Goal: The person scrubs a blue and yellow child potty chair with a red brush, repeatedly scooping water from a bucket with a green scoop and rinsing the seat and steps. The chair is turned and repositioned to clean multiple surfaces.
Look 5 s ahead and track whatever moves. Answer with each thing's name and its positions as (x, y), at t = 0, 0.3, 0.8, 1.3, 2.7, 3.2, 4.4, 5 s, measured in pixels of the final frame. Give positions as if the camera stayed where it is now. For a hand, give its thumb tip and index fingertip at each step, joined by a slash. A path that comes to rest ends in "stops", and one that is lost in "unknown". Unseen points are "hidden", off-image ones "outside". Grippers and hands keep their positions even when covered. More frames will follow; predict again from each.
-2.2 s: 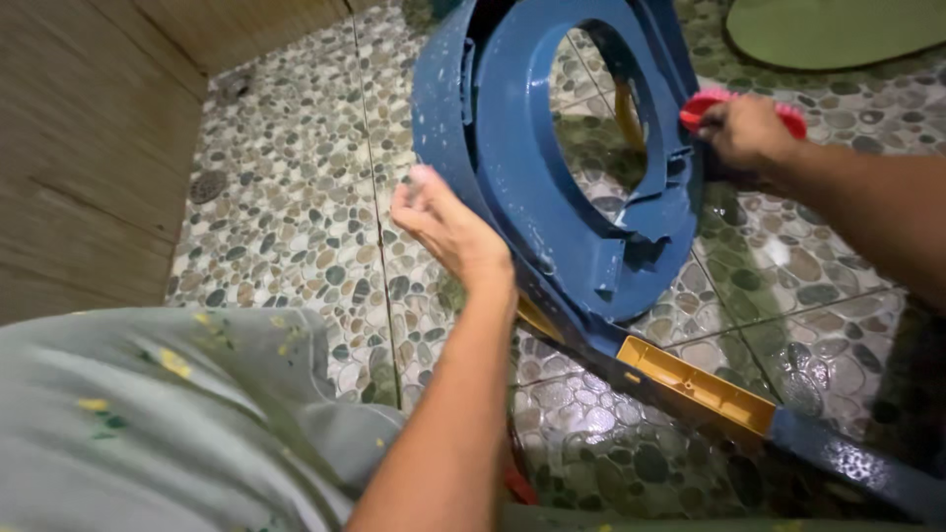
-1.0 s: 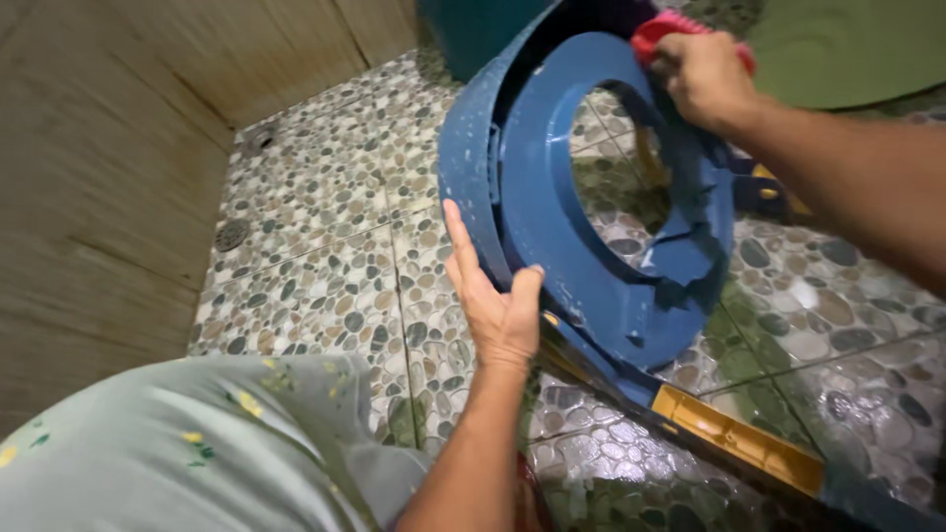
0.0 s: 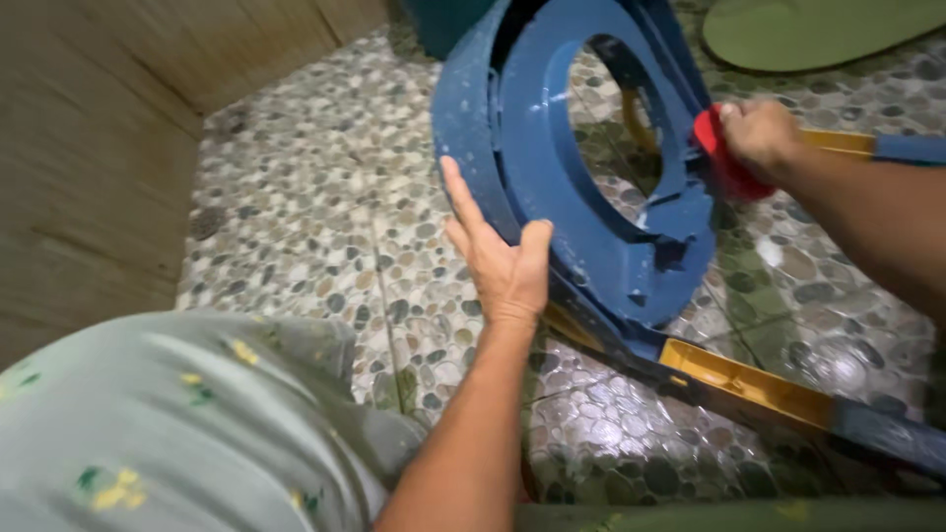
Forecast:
blue and yellow potty chair: (579, 170) (575, 183) (662, 188) (943, 264) outside outside stops
red scrub brush: (727, 155) (713, 215) (742, 319) outside outside (920, 247) (695, 108) (604, 23)
left hand: (537, 225)/(433, 163) (532, 221)/(428, 178) (653, 200)/(550, 131) (935, 423)/outside outside/(916, 365) (737, 152)/(738, 134) (583, 8)/outside outside
right hand: (713, 105)/(716, 119) (725, 191)/(733, 189) (727, 264)/(739, 290) outside outside (922, 229)/(931, 233) (702, 95)/(712, 97) (606, 7)/(614, 11)

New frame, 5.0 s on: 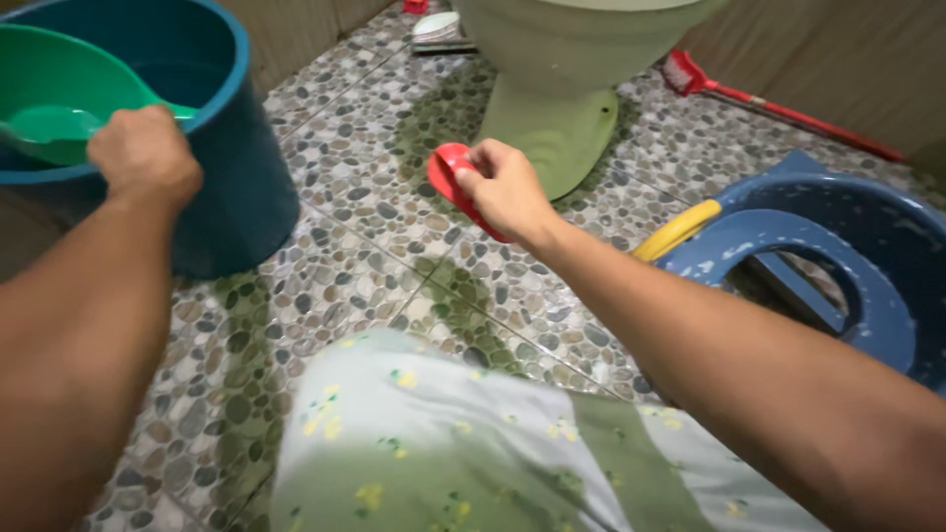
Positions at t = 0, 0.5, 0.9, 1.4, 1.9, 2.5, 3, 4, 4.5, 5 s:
red scrub brush: (463, 188) (451, 179) (423, 171) (396, 137) (440, 130) (546, 182) (707, 249) (774, 232) (710, 291) (747, 321)
green water scoop: (67, 96) (67, 96) (66, 80) (15, 3) (140, 98) (194, 67) outside outside outside outside
left hand: (170, 165)/(163, 145) (231, 101)/(234, 110) (220, 99)/(229, 110) (210, 88)/(223, 100) (193, 73)/(211, 87) (136, 74)/(168, 114) (553, 234)/(541, 245) (676, 195)/(673, 208) (667, 175)/(666, 186) (675, 175)/(671, 185)
right hand: (460, 174)/(465, 173) (450, 156)/(453, 155) (419, 140)/(421, 145) (391, 106)/(392, 111) (431, 89)/(431, 95) (550, 143)/(546, 152) (718, 215)/(715, 221) (787, 217)/(777, 208) (699, 292)/(705, 286) (720, 304)/(734, 297)

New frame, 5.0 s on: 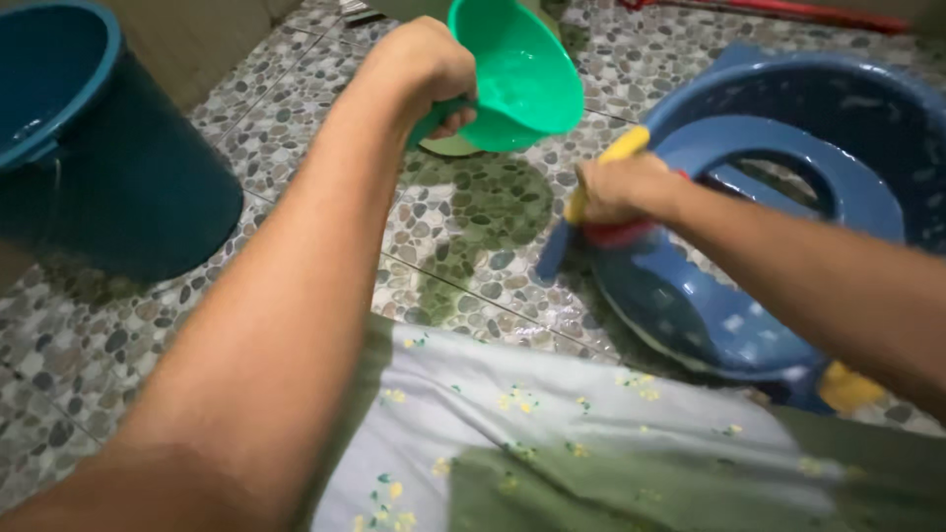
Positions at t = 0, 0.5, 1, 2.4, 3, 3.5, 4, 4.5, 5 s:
red scrub brush: (621, 226) (691, 162) (671, 210) (671, 307) (858, 401) outside outside (914, 381) (897, 347)
green water scoop: (510, 77) (574, 83) (598, 96) (687, 132) (925, 246) outside outside outside (658, 93)
left hand: (477, 85)/(476, 96) (524, 87)/(523, 95) (535, 109)/(524, 116) (613, 131)/(600, 132) (820, 223)/(797, 216) (926, 209)/(927, 184) outside (928, 119)/(892, 133) (707, 179)/(686, 180)
right hand: (590, 214)/(610, 206) (673, 133)/(671, 138) (680, 173)/(673, 174) (654, 311)/(662, 300) (862, 368)/(869, 368) outside outside outside (928, 322)/outside

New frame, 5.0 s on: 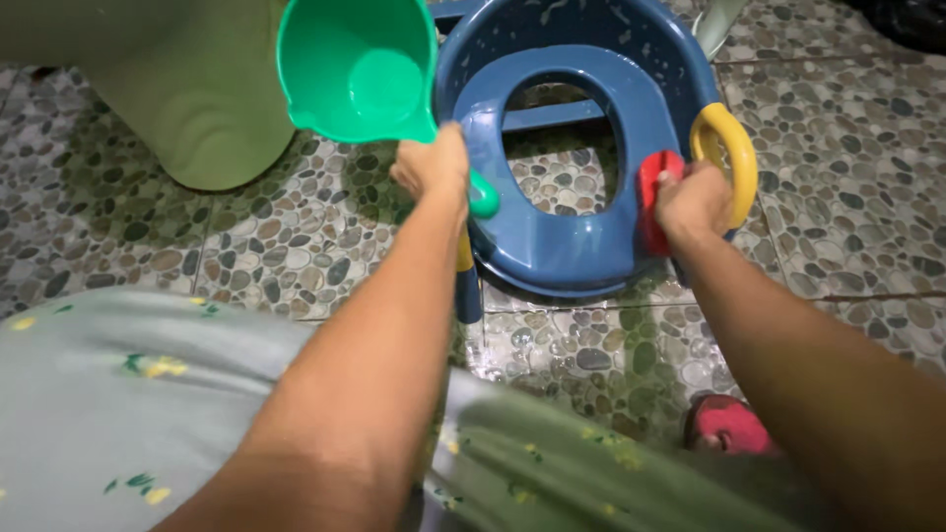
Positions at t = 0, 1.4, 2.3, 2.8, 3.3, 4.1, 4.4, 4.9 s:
red scrub brush: (658, 199) (576, 130) (364, 181) (191, 208) (207, 183) (215, 150) (352, 90) (531, 109)
green water scoop: (359, 66) outside outside outside outside outside outside outside
left hand: (450, 131)/(436, 138) outside outside outside unknown
right hand: (666, 170)/(685, 170) (558, 93)/(555, 105) (355, 207)/(352, 182) (210, 214)/(210, 205) (206, 175)/(186, 159) (211, 133)/(189, 117) (359, 76)/(346, 59) (523, 89)/(522, 76)

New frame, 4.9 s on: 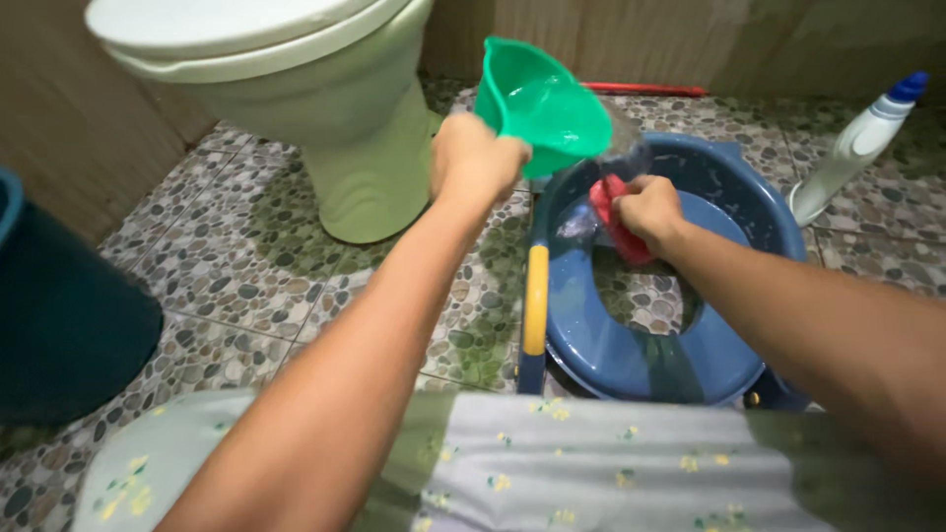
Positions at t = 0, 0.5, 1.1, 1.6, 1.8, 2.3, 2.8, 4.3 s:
red scrub brush: (618, 219) (650, 127) (593, 256) (717, 240) (722, 254) (578, 211) (693, 156) (598, 201)
green water scoop: (541, 109) (569, 73) (512, 105) (522, 128) (526, 133) (526, 131) (554, 131) (475, 155)
left hand: (519, 153)/(504, 171) (541, 102)/(522, 100) (500, 135)/(478, 140) (506, 161)/(485, 166) (511, 169)/(486, 170) (512, 168)/(489, 168) (537, 167)/(512, 172) (472, 202)/(469, 221)
right hand: (614, 202)/(616, 192) (660, 128)/(655, 116) (590, 237)/(579, 228) (684, 209)/(692, 205) (699, 211)/(705, 208) (599, 223)/(585, 199) (677, 179)/(672, 170) (599, 191)/(593, 184)

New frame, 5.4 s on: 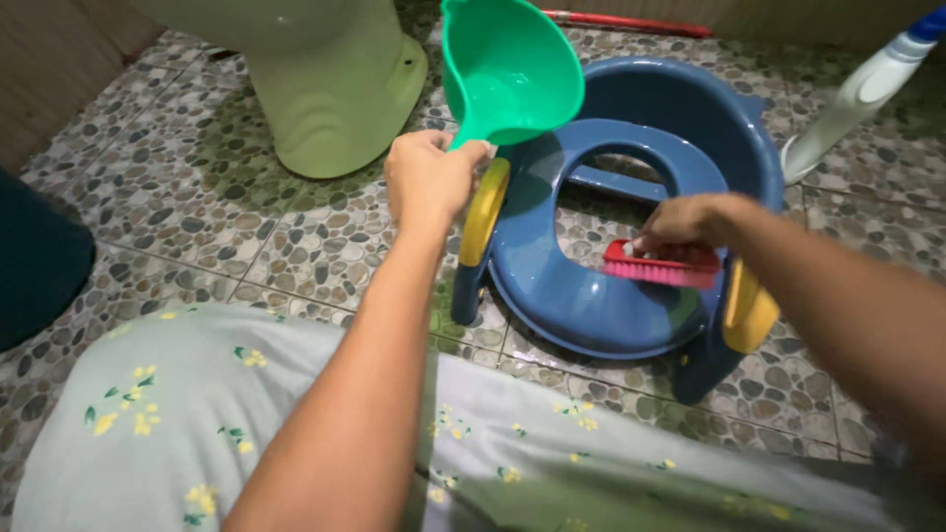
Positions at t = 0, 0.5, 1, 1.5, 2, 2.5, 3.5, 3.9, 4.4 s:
blue and yellow potty chair: (624, 210) (624, 210) (624, 210) (624, 210) (639, 191) (627, 194) (639, 206) (639, 206) (674, 201)
red scrub brush: (661, 265) (703, 208) (668, 229) (602, 252) (666, 190) (589, 191) (527, 261) (526, 277) (648, 247)
green water scoop: (508, 71) (697, 90) (607, 60) (446, 77) (465, 72) (455, 84) (475, 73) (518, 80) (512, 68)
left hand: (486, 147)/(472, 162) (633, 160)/(611, 144) (560, 147)/(538, 155) (462, 157)/(454, 175) (509, 149)/(491, 153) (500, 179)/(482, 166) (456, 196)/(429, 190) (494, 201)/(477, 173) (538, 191)/(516, 169)
right hand: (632, 242)/(639, 254) (706, 159)/(696, 175) (663, 230)/(673, 227) (586, 232)/(591, 235) (653, 168)/(660, 165) (575, 196)/(582, 187) (518, 273)/(512, 250) (533, 281)/(531, 255) (619, 226)/(637, 243)

